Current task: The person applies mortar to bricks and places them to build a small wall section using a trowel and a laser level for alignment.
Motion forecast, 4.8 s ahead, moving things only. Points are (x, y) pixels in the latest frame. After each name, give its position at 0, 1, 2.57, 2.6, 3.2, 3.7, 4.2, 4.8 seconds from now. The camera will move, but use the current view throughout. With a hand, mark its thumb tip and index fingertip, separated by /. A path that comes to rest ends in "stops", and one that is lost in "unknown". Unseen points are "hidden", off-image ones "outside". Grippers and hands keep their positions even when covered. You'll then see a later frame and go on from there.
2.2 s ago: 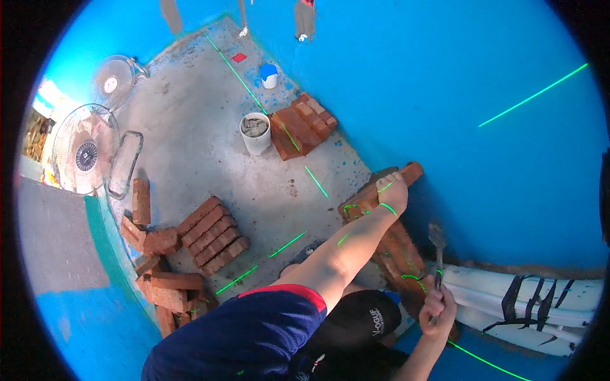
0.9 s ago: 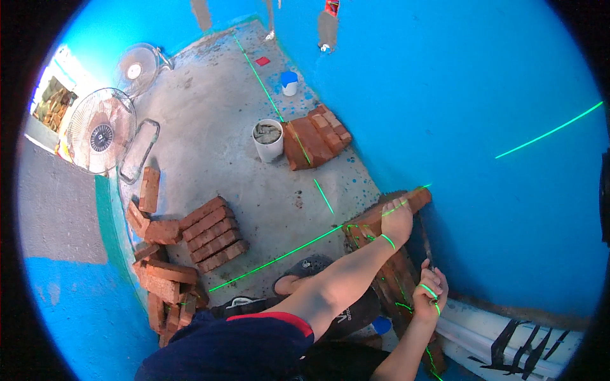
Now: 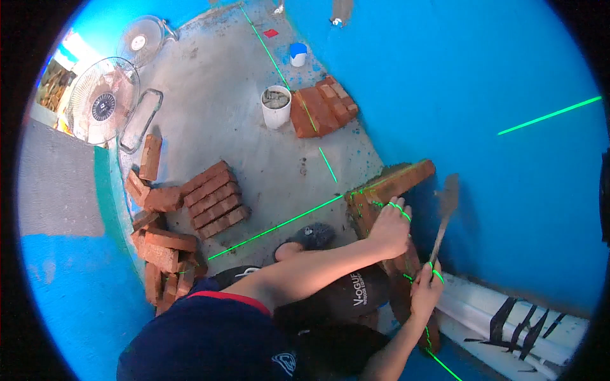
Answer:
metal bricklaying trowel: (442, 227) (435, 234) (426, 213) (426, 212) (429, 211) (465, 249) (439, 287) (441, 288)
left hand: (402, 232)/(404, 204) (389, 192)/(373, 205) (398, 195)/(393, 185) (398, 195)/(393, 186) (399, 196)/(394, 182) (383, 198)/(375, 185) (411, 298)/(406, 292) (397, 310)/(397, 308)
right hand: (427, 266)/(430, 258) (433, 267)/(427, 262) (426, 249)/(431, 239) (425, 248)/(429, 239) (422, 246)/(426, 238) (433, 287)/(421, 286) (417, 315)/(404, 325) (417, 312)/(412, 315)

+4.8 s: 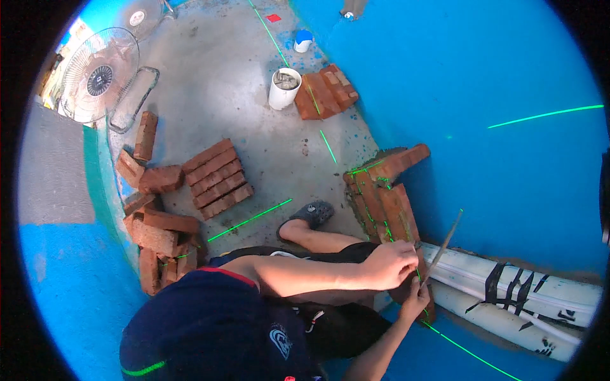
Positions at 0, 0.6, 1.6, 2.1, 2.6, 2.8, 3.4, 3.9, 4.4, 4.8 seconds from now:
metal bricklaying trowel: (438, 255) hidden hidden hidden (395, 223) (436, 162) (330, 161) (351, 169) (369, 156) (380, 153)
left hand: (411, 271)/(412, 268) (439, 301)/(440, 297) (437, 306)/(437, 303) (450, 278)/(459, 272) (449, 264)/(451, 256) (448, 198)/(435, 192) (335, 162)/(337, 168) (348, 168)/(346, 175) (372, 154)/(368, 160) (385, 150)/(383, 153)
right hand: (420, 278)/(414, 281) (397, 257)/(396, 268) (386, 256)/(383, 266) (385, 253)/(384, 264) (395, 250)/(396, 253) (419, 229)/(425, 218) (407, 279)/(408, 274) (395, 327)/(394, 324) (394, 329)/(394, 327) (400, 324)/(398, 322)

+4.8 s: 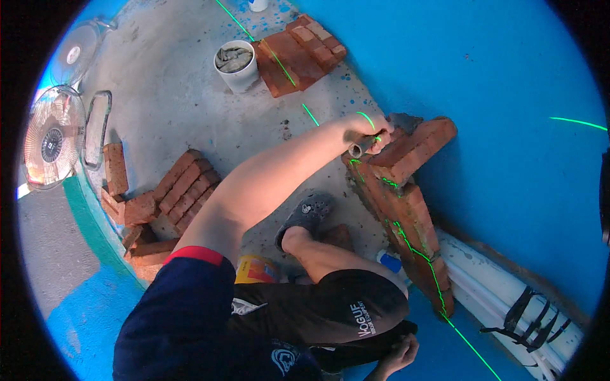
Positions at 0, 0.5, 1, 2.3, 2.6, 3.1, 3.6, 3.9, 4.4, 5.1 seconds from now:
metal bricklaying trowel: (386, 133) (399, 125) (412, 123) (361, 145) (342, 149) (441, 365) outside (298, 370) outside (385, 259)
left hand: (393, 128)/(390, 133) (404, 121)/(406, 132) (419, 118)/(422, 131) (361, 146)/(361, 154) (345, 149)/(347, 159) outside outside (363, 366)/(358, 366) (419, 285)/(412, 270) (406, 158)/(416, 145)
right hand: (409, 339)/(409, 335) (408, 339)/(408, 334) (406, 341)/(406, 336) (410, 336)/(410, 333) (406, 338)/(406, 334) outside/(387, 377) outside (288, 376)/(284, 375) outside (390, 292)/(398, 287)

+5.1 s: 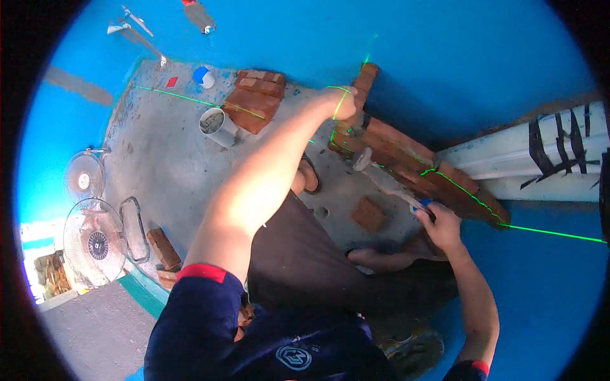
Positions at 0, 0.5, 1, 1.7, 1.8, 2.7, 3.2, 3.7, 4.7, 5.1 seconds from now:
metal bricklaying trowel: (396, 190) (378, 166) (380, 157) (394, 158) (395, 157) (388, 170) (385, 163) (394, 163) (474, 368) (390, 379)
left hand: (350, 106)/(355, 95) (353, 100)/(356, 91) (356, 102)/(357, 94) (348, 106)/(355, 103) (347, 108)/(353, 106) (355, 105)/(354, 108) (352, 103)/(351, 107) (347, 102)/(349, 104) (392, 129)/(381, 125) (404, 230)/(413, 225)
right hand: (417, 214)/(425, 208) (400, 185)/(407, 188) (405, 179)/(408, 177) (415, 174)/(424, 185) (416, 173)/(425, 186) (406, 182)/(414, 173) (404, 176)/(418, 174) (413, 181)/(426, 178) outside outside

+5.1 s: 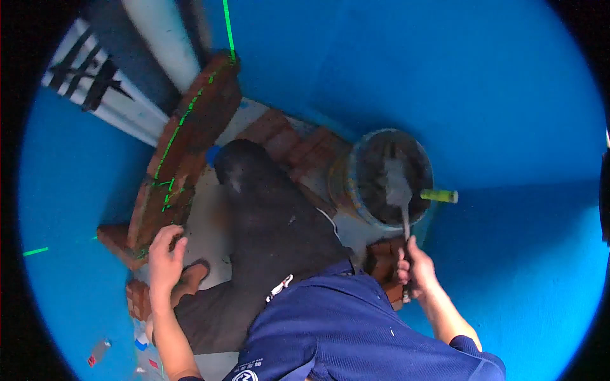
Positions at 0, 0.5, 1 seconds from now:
metal bricklaying trowel: (405, 214) (418, 270) (166, 222)
left hand: (182, 241)/(179, 231) (191, 244)/(191, 244) (196, 236)/(201, 231)
right hand: (413, 236)/(403, 256) (424, 288)/(417, 306) (350, 209)/(352, 202)

